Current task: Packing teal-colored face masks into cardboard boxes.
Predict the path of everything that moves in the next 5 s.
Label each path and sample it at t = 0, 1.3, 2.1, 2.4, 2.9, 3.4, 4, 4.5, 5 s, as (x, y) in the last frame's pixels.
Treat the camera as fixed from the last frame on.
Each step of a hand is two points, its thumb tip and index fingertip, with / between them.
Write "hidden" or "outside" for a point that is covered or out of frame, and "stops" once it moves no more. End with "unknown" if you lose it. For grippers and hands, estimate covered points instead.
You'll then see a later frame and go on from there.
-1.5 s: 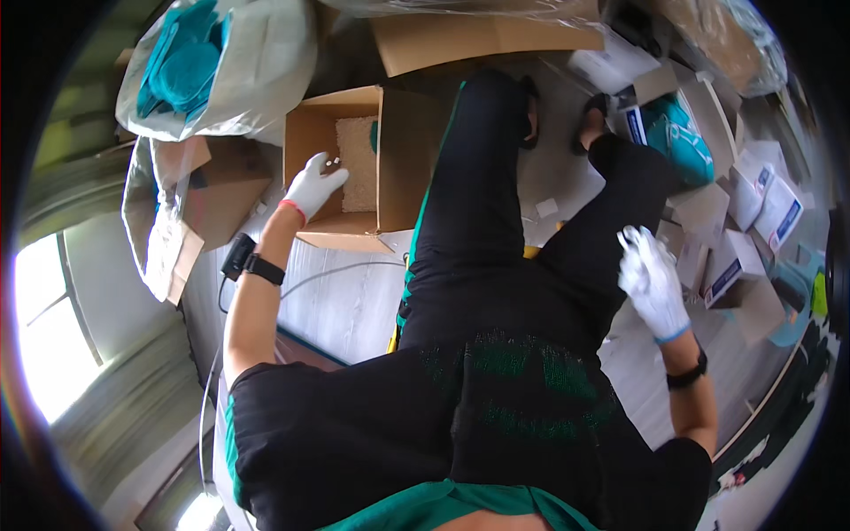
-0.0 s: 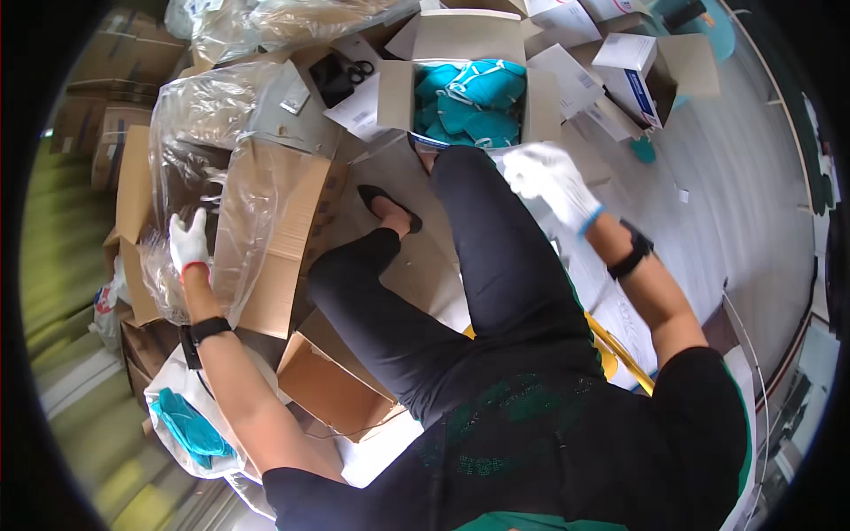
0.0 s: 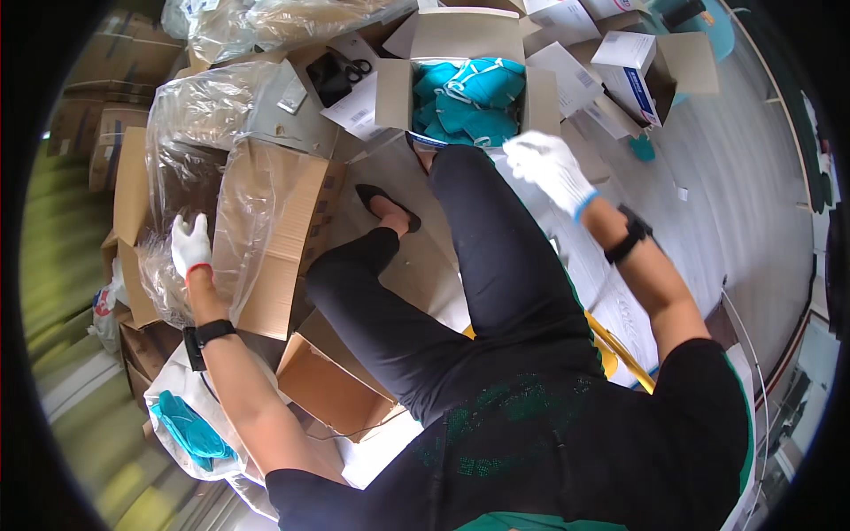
stack of teal face masks: hidden (454, 73) (474, 187) (516, 186) (500, 248) (417, 341) (339, 268) (401, 277) (384, 329)
teal face mask: hidden hidden (343, 153) (313, 177) (349, 183) (380, 199) hidden hidden hidden
left hand: (199, 214)/(179, 215) (350, 207)/(348, 190) (308, 207)/(306, 177) (286, 209)/(280, 201) (295, 207)/(302, 199) (394, 197)/(392, 178) (323, 191)/(326, 178) (455, 220)/(439, 199) (422, 247)/(437, 261)
right hand: (517, 153)/(509, 153) (501, 57)/(490, 44) (521, 119)/(508, 102) (533, 101)/(532, 96) (508, 124)/(503, 108) (399, 171)/(378, 149) (421, 194)/(425, 210) (439, 89)/(443, 84) (455, 213)/(424, 199)

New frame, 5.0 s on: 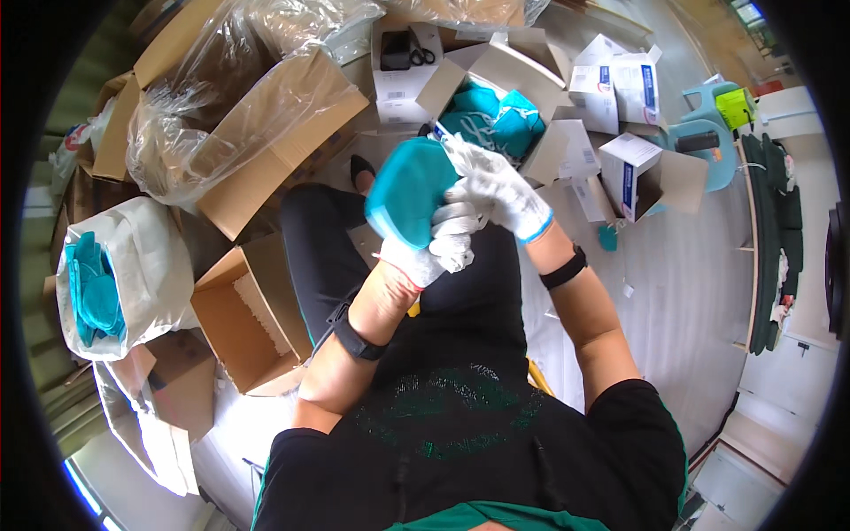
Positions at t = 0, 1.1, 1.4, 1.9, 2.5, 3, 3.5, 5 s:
stack of teal face masks: (409, 190) (409, 154) (399, 183) (154, 293) (90, 328) (90, 328) (90, 328) hidden
white elastic strap bundle: hidden hidden hidden (555, 74) (420, 133) (428, 127) (447, 125) (550, 164)
left hand: (430, 183)/(438, 200) (416, 140)/(415, 146) (409, 162)/(408, 167) (189, 281)/(187, 264) (213, 214)/(200, 188) (419, 148)/(413, 119) (420, 129)/(438, 119) (376, 206)/(397, 187)
right hand: (462, 178)/(443, 155) (442, 120)/(452, 117) (424, 122)/(430, 107) (560, 52)/(546, 49) (434, 106)/(427, 89) (434, 104)/(410, 64) (450, 122)/(432, 75) (549, 149)/(542, 121)

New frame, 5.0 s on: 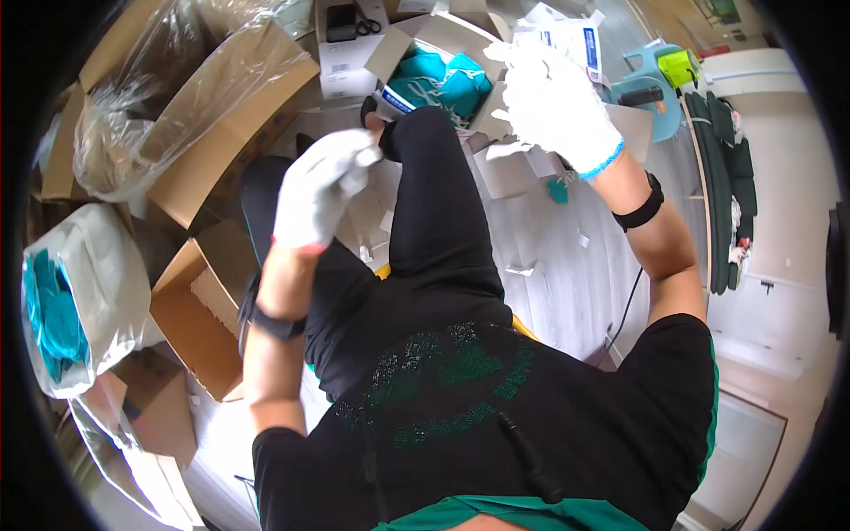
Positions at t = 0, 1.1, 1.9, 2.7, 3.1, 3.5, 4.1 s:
white elastic strap bundle: (511, 106) (437, 162) (449, 133) (217, 86) (168, 74) hidden hidden
stack of teal face masks: hidden hidden hidden hidden hidden (450, 86) (459, 66)
left hand: (344, 156)/(363, 137) (450, 192)/(460, 196) (206, 317)/(179, 305) (235, 95)/(243, 73) (145, 97)/(132, 84) (191, 133)/(175, 107) (352, 87)/(347, 49)
right hand: (508, 93)/(503, 66) (449, 168)/(433, 155) (456, 107)/(436, 102) (390, 155)/(367, 158) (474, 114)/(466, 116) (471, 85)/(482, 57) (478, 58)/(483, 49)

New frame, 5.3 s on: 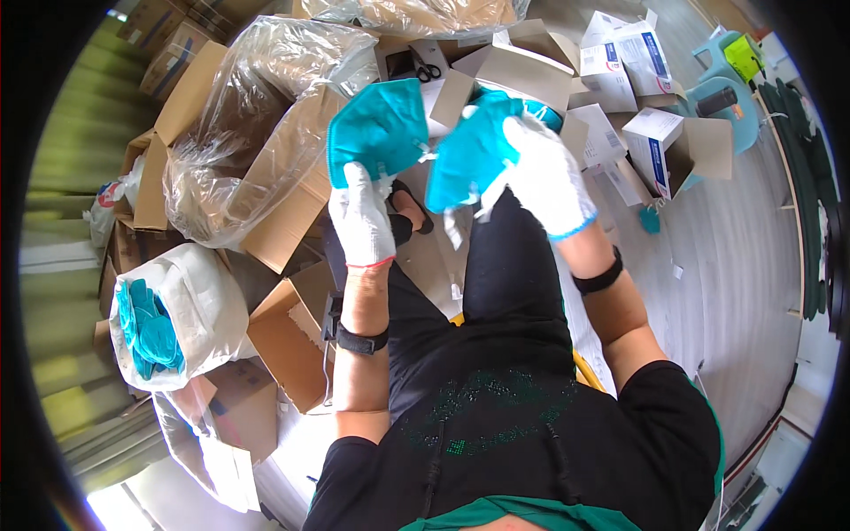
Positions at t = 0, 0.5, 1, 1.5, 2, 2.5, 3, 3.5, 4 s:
stack of teal face masks: (467, 157) (413, 153) (435, 162) (402, 155) (418, 167) (481, 215) (522, 257) (499, 152) (470, 168)
left hand: (344, 164)/(368, 147) (429, 179)/(414, 165) (420, 175)/(422, 172) (378, 166)/(392, 167) (390, 158)/(384, 165) (433, 182)/(434, 176) (450, 168)/(441, 172) (502, 199)/(488, 187) (463, 189)/(475, 187)
right hand: (508, 133)/(498, 122) (451, 143)/(449, 127) (454, 207)/(440, 168) (473, 205)/(460, 135) (405, 202)/(407, 197) (465, 242)/(467, 220) (524, 295)/(518, 267) (494, 191)/(499, 189) (485, 190)/(491, 197)

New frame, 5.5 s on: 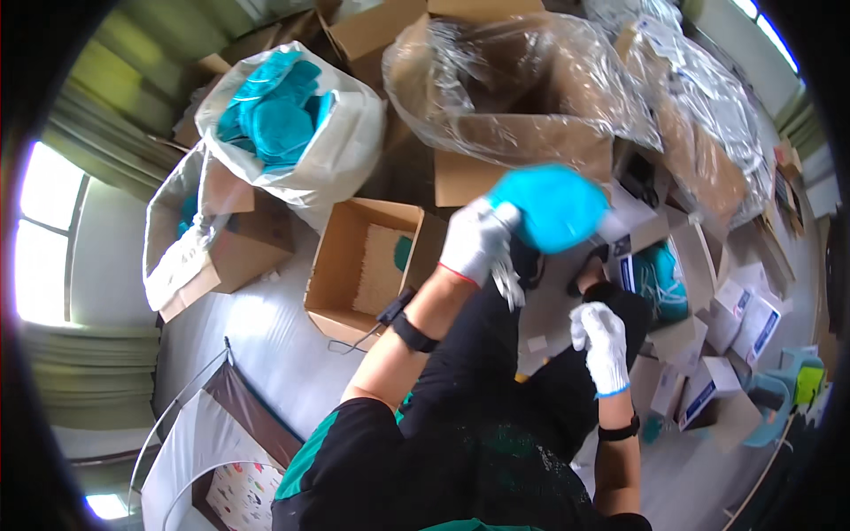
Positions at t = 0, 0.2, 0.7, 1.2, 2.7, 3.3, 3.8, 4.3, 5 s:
stack of teal face masks: (551, 207) (277, 72) (286, 116) stops
white elastic strap bundle: (506, 279) (334, 116) (399, 147) (580, 226) (608, 276) (605, 294) (596, 307) (595, 323) (586, 369)
left hand: (513, 210)/(520, 210) (262, 95)/(299, 93) (345, 72)/(400, 82) (568, 117)/(576, 126) (607, 298)/(592, 281) (606, 287)/(597, 291) (603, 303)/(601, 303) (585, 307)/(574, 322) (583, 366)/(561, 377)
right hand: (584, 313)/(577, 317) (569, 318)/(563, 326) (578, 259)/(589, 226) (588, 245)/(568, 251) (615, 270)/(615, 245) (609, 275)/(612, 247) (616, 266)/(618, 236) (673, 340)/(676, 336) (590, 362)/(584, 362)

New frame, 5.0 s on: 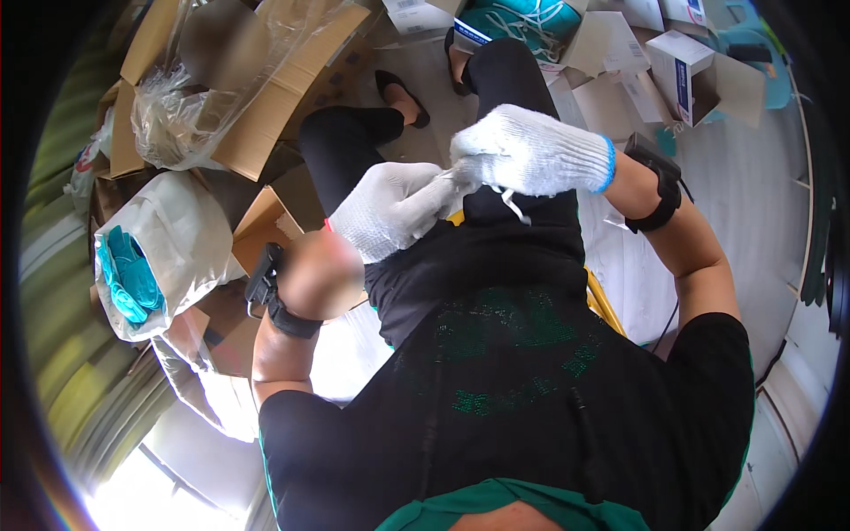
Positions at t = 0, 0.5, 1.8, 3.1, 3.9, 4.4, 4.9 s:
white elastic strap bundle: (467, 178) (445, 182) (584, 241) (504, 135) (532, 170) (584, 86) (488, 105)
left hand: (452, 181)/(448, 211) (453, 192)/(443, 207) (285, 222)/(296, 239) (488, 139)/(483, 132) (390, 202)/(383, 229) (293, 195)/(300, 209) (512, 134)/(520, 137)
right hand: (460, 169)/(465, 168) (452, 163)/(459, 163) (636, 138)/(596, 175) (508, 140)/(517, 137) (542, 164)/(539, 166) (601, 67)/(583, 70) (480, 96)/(478, 99)

